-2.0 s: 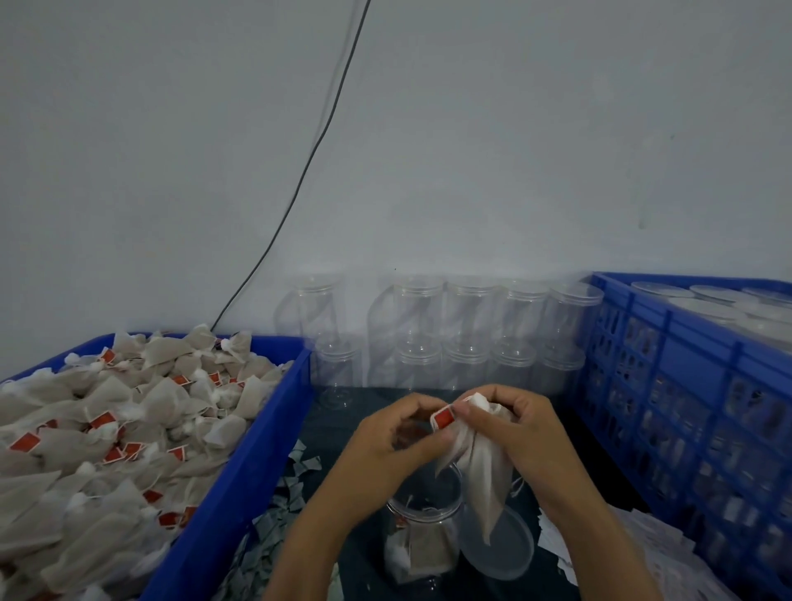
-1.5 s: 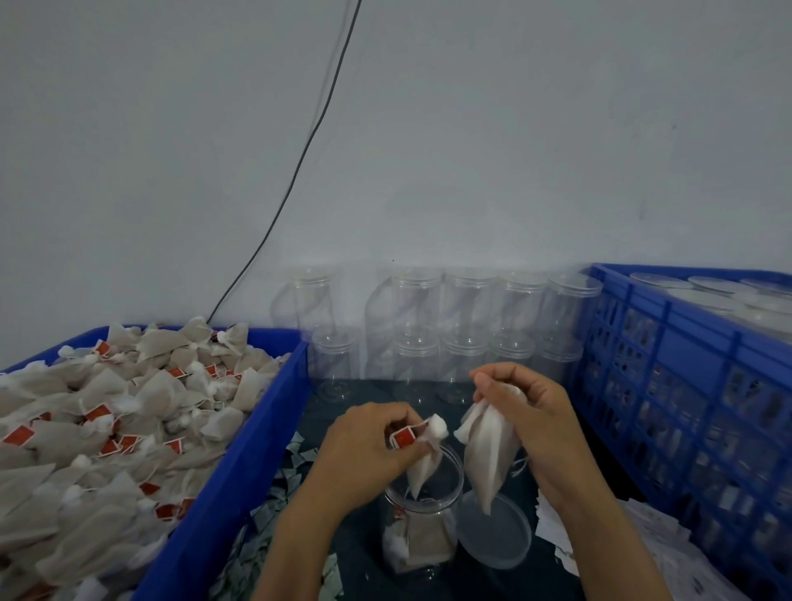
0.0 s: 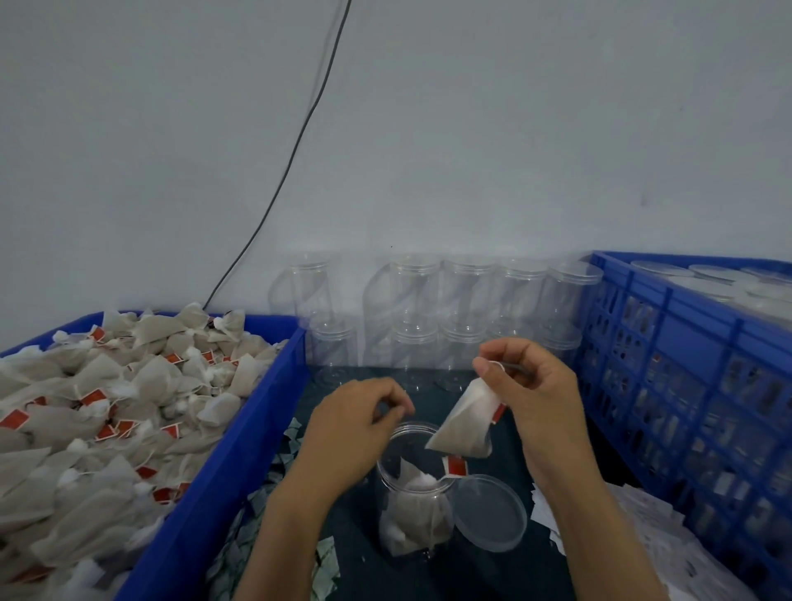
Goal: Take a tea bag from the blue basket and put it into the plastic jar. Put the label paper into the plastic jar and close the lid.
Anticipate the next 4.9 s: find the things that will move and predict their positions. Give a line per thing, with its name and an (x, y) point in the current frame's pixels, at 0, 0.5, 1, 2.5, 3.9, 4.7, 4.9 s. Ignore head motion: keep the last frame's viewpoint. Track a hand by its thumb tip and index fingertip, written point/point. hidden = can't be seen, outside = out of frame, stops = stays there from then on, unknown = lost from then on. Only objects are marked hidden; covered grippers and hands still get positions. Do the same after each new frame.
bunch of tea bags with red tags: (469, 424) (417, 483) (420, 486) (419, 491) (419, 491) (416, 485) (417, 482)
left hand: (404, 404)/(413, 411) (426, 435)/(423, 414) (417, 441)/(426, 446) (318, 520)/(310, 500) (399, 443)/(395, 447) (435, 510)/(389, 435) (452, 543)/(394, 444)
right hand: (475, 360)/(480, 353) (448, 415)/(431, 404) (456, 455)/(432, 454) (520, 477)/(495, 483) (583, 521)/(559, 488) (570, 493)/(554, 490) (574, 489)/(564, 498)

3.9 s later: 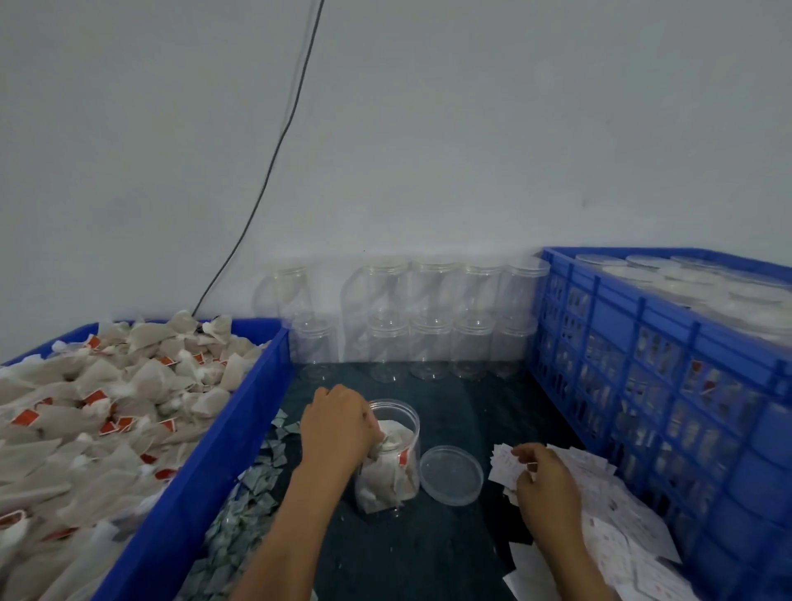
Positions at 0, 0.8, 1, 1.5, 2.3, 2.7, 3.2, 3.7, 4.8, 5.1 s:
clear plastic jar: (389, 459) (386, 456) (387, 448) (388, 448) (389, 448) (388, 447) (386, 462) (389, 448) (398, 453) (395, 442)
clear round jar lid: (450, 475) (450, 475) (450, 475) (450, 475) (450, 475) (450, 475) (450, 475) (450, 475) (405, 424) (437, 415)
bunch of tea bags with red tags: (390, 461) (387, 454) (388, 452) (389, 452) (391, 452) (389, 453) (389, 475) (390, 460) (396, 465) (397, 446)
white label paper: hidden hidden hidden hidden (505, 465) (447, 394) (415, 417) (385, 438) hidden hidden
left hand: (370, 418)/(367, 422) (400, 469)/(362, 412) (416, 497)/(367, 420) (416, 497)/(369, 425) (417, 498)/(370, 425) (420, 497)/(371, 424) (421, 491)/(374, 419) (421, 495)/(370, 420) (426, 503)/(382, 410) (389, 449)/(368, 413)
right hand: (531, 477)/(512, 452) (522, 455)/(510, 455) (525, 452)/(516, 460) (522, 465)/(513, 475) (508, 476)/(521, 482) (457, 390)/(456, 393) (391, 439)/(390, 452) (439, 490)/(455, 428) (380, 443)/(383, 391) (419, 412)/(427, 374)

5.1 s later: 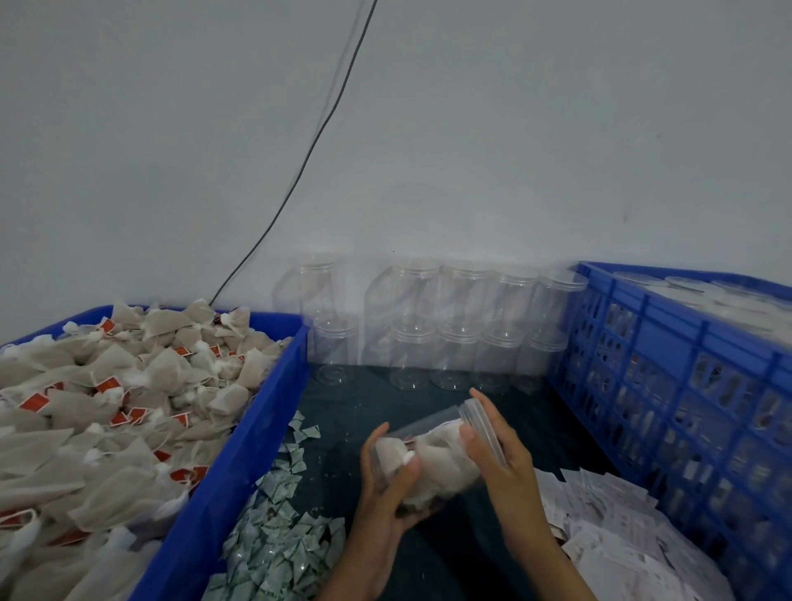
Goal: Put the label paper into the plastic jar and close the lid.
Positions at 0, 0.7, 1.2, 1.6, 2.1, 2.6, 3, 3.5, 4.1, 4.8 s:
clear plastic jar: (433, 459) (433, 464) (431, 458) (429, 460) (436, 465) (434, 451) (450, 443) (572, 368) outside outside
clear round jar lid: (485, 434) (481, 437) (483, 435) (478, 436) (485, 441) (478, 424) (469, 397) (597, 313) outside outside
bunch of tea bags with red tags: (433, 462) (436, 469) (434, 465) (433, 467) (440, 474) (437, 457) (451, 445) (574, 367) outside outside
left hand: (430, 467)/(401, 423) (436, 464)/(428, 457) (430, 471)/(401, 431) (431, 462)/(407, 440) (435, 466)/(411, 443) (432, 458)/(404, 434) (400, 431)/(458, 444) (511, 377)/(516, 362) outside/(782, 278) outside
right hand: (465, 428)/(470, 387) (473, 431)/(452, 411) (469, 440)/(462, 406) (466, 442)/(472, 402) (477, 435)/(466, 409) (487, 420)/(491, 394) (423, 482)/(446, 431) (532, 392)/(584, 353) outside outside

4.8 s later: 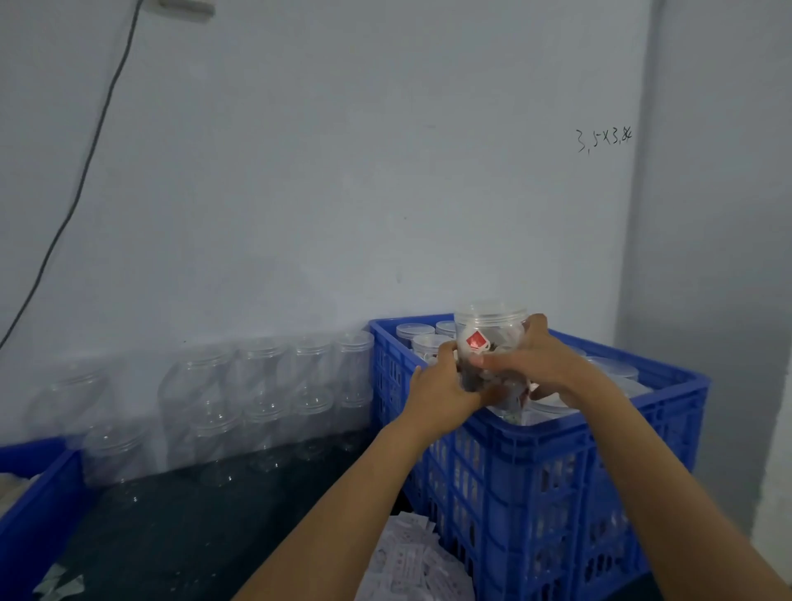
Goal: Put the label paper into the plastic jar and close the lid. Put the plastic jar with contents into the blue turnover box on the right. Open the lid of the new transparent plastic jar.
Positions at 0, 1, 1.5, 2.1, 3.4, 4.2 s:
clear plastic jar: (491, 357) (426, 306) (411, 302) (386, 303) (426, 299) (417, 306)
clear round jar lid: (491, 313) (427, 277) (411, 281) (381, 287) (425, 279) (416, 280)
bunch of tea bags with red tags: (491, 351) (425, 304) (410, 300) (386, 306) (425, 297) (417, 309)
left hand: (505, 384)/(468, 346) (397, 325)/(402, 305) (401, 335)/(398, 308) (379, 349)/(388, 322) (394, 334)/(408, 313) (237, 410)/(240, 389)
right hand: (469, 357)/(512, 329) (405, 303)/(455, 291) (404, 305)/(438, 299) (397, 317)/(397, 314) (413, 307)/(441, 306) (304, 385)/(288, 377)

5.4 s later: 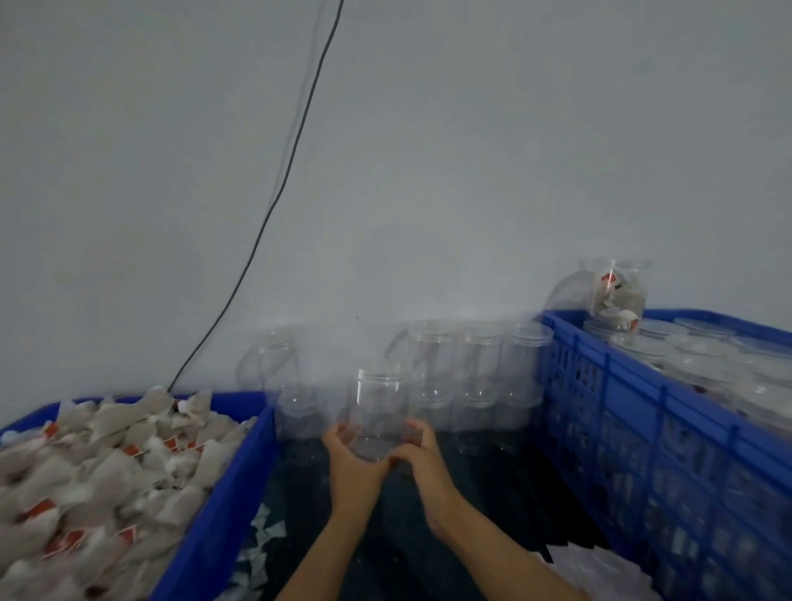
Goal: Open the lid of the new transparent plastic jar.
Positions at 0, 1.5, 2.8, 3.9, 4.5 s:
clear plastic jar: (377, 413) (424, 581) (427, 592) (392, 583) (381, 582)
clear round jar lid: (381, 374) (448, 541) (447, 518) (463, 587) (454, 599)
left hand: (403, 453)/(355, 420) outside/(396, 561) outside outside/(379, 564) (378, 588)/(345, 535)
right hand: (391, 450)/(396, 420) (423, 555)/(451, 498) (475, 527)/(461, 491) outside/(457, 510) (467, 565)/(443, 519)

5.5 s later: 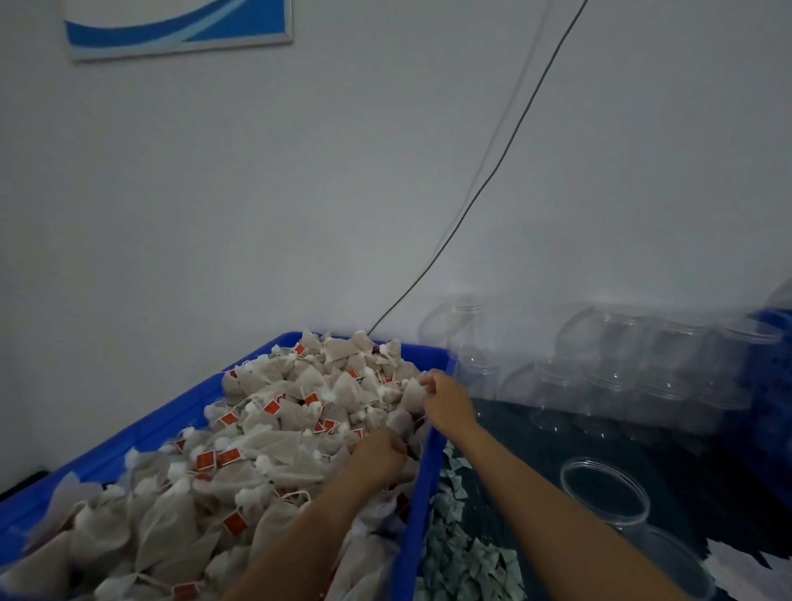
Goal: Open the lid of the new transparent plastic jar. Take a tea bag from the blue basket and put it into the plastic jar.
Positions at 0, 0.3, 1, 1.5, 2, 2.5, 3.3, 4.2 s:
bunch of tea bags with red tags: hidden (399, 422) (370, 426) (351, 433) (346, 428) (346, 432) (350, 430) (352, 428)
left hand: (398, 461)/(403, 470) (393, 449)/(403, 458) (368, 404)/(374, 404) (351, 405)/(360, 408) (351, 409)/(351, 406) (348, 414)/(341, 412) (360, 409)/(358, 410) (353, 390)/(366, 400)
right hand: (431, 399)/(420, 383) (408, 409)/(399, 387) (359, 404)/(357, 399) (384, 403)/(386, 399) (374, 388)/(366, 396) (374, 432)/(380, 429) (384, 417)/(384, 409) (366, 405)/(353, 395)

